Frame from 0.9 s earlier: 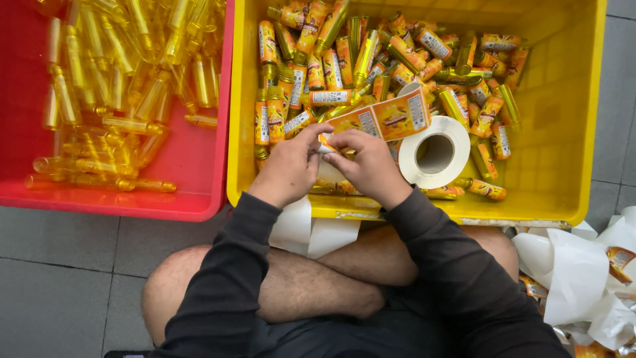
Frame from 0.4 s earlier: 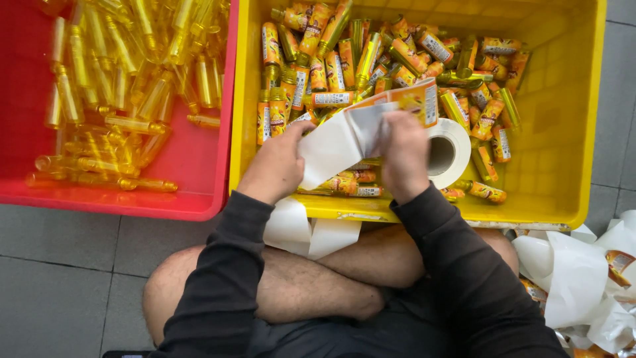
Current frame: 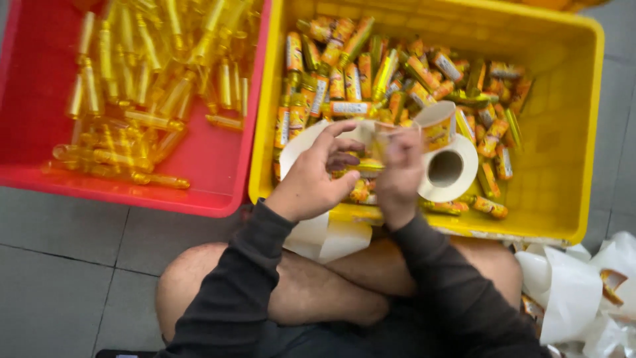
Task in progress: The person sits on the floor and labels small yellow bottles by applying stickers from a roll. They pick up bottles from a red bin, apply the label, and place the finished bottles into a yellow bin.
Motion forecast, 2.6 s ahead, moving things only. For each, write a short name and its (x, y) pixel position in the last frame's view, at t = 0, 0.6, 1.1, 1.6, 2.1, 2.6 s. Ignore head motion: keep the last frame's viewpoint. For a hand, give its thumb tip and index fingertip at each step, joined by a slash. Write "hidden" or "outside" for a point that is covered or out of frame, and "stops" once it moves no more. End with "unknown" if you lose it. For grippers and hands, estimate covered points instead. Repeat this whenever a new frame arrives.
orange label sticker: (384, 139) (166, 61) (189, 50) (290, 83) (379, 141) (379, 148)
small translucent yellow bottle: hidden hidden hidden (219, 75) (331, 143) (333, 133)
left hand: (353, 176)/(351, 121) (147, 101)/(110, 56) (253, 123)/(254, 105) (225, 101)/(212, 88) (333, 155)/(328, 120) (328, 148)/(328, 113)
right hand: (385, 144)/(385, 142) (186, 65)/(187, 71) (208, 64)/(202, 63) (302, 101)/(304, 89) (386, 150)/(390, 139) (380, 164)/(374, 141)

